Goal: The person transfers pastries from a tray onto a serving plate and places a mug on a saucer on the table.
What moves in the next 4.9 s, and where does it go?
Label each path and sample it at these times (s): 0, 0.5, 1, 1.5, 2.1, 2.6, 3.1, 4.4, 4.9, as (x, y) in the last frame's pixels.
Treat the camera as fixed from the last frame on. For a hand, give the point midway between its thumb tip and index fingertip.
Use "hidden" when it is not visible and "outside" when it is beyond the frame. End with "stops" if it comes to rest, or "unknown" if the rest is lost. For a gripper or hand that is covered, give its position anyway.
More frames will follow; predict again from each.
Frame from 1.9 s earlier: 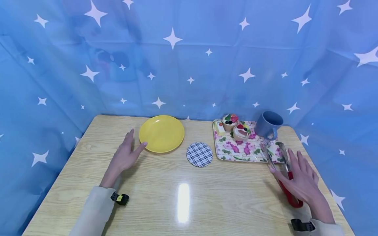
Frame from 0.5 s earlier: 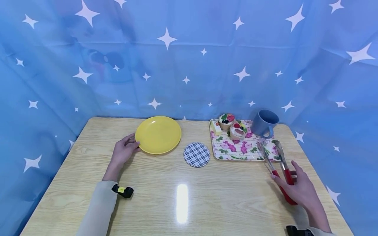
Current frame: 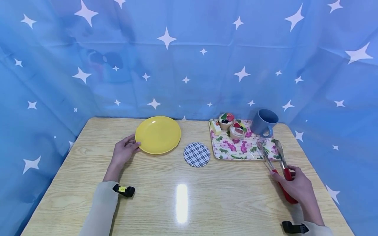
metal tongs with red handles: (279, 169) (279, 169) (278, 167) (276, 167) (271, 163) (266, 160) (262, 157) (252, 149) (250, 146)
right hand: (287, 169) (286, 170) (284, 167) (283, 168) (277, 164) (271, 161) (267, 158) (257, 150) (256, 148)

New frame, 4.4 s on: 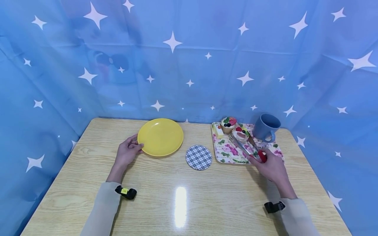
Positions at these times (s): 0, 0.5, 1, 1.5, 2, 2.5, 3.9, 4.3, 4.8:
metal tongs with red handles: (254, 153) (252, 150) (251, 151) (253, 151) (253, 152) (251, 151) (240, 150) (234, 148) (229, 146)
pink pastry with fruit topping: (240, 134) (240, 134) (240, 134) (241, 134) (240, 134) (238, 133) (225, 132) (220, 131) (214, 129)
right hand: (259, 154) (258, 152) (258, 153) (259, 153) (258, 154) (256, 153) (244, 151) (239, 150) (234, 149)

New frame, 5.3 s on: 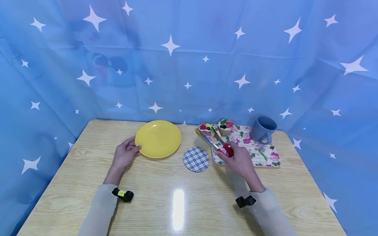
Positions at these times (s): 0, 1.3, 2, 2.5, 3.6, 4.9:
metal tongs with red handles: (220, 146) (205, 145) (197, 144) (193, 143) (184, 140) (173, 135)
pink pastry with fruit topping: (206, 130) (191, 130) (183, 129) (178, 128) (169, 126) (158, 123)
right hand: (225, 149) (210, 147) (202, 147) (196, 145) (188, 141) (177, 138)

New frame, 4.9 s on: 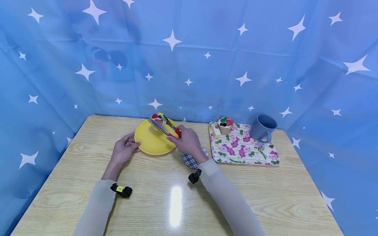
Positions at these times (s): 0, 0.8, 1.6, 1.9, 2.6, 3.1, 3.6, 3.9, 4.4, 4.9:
metal tongs with red handles: (172, 132) (169, 131) (168, 132) (169, 133) (170, 133) (172, 133) (175, 136) (177, 138) (182, 139) (186, 139)
right hand: (177, 136) (172, 135) (171, 137) (172, 137) (174, 138) (176, 136) (178, 138) (180, 139) (185, 141) (189, 141)

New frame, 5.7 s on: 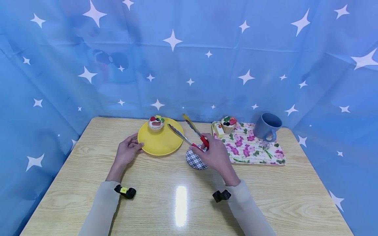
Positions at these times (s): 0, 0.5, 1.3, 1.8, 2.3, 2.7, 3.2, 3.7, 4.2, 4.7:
metal tongs with red handles: (197, 141) (204, 139) (215, 137) (220, 136) (226, 135) (231, 136) (237, 135) (241, 135) (242, 137) (242, 139)
right hand: (200, 141) (207, 140) (217, 138) (223, 136) (230, 136) (235, 137) (242, 137) (246, 136) (248, 137) (247, 140)

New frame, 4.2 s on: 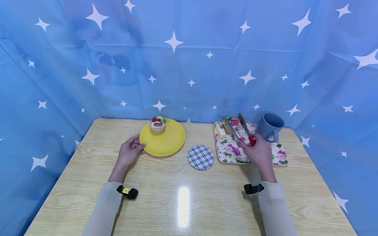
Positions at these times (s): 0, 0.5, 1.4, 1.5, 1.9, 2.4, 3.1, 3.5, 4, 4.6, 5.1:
metal tongs with red handles: (244, 137) (244, 140) (242, 141) (242, 141) (241, 141) (242, 141) (242, 138) (242, 138) (240, 138) (234, 137) (229, 136)
tan cupcake with berries and green leaves: (232, 124) (232, 124) (232, 124) (232, 124) (232, 124) (232, 123) (232, 120) (231, 119) (228, 119) (222, 118) (217, 118)
right hand: (249, 138) (249, 141) (246, 142) (246, 142) (247, 142) (247, 141) (247, 139) (247, 140) (244, 139) (238, 138) (233, 138)

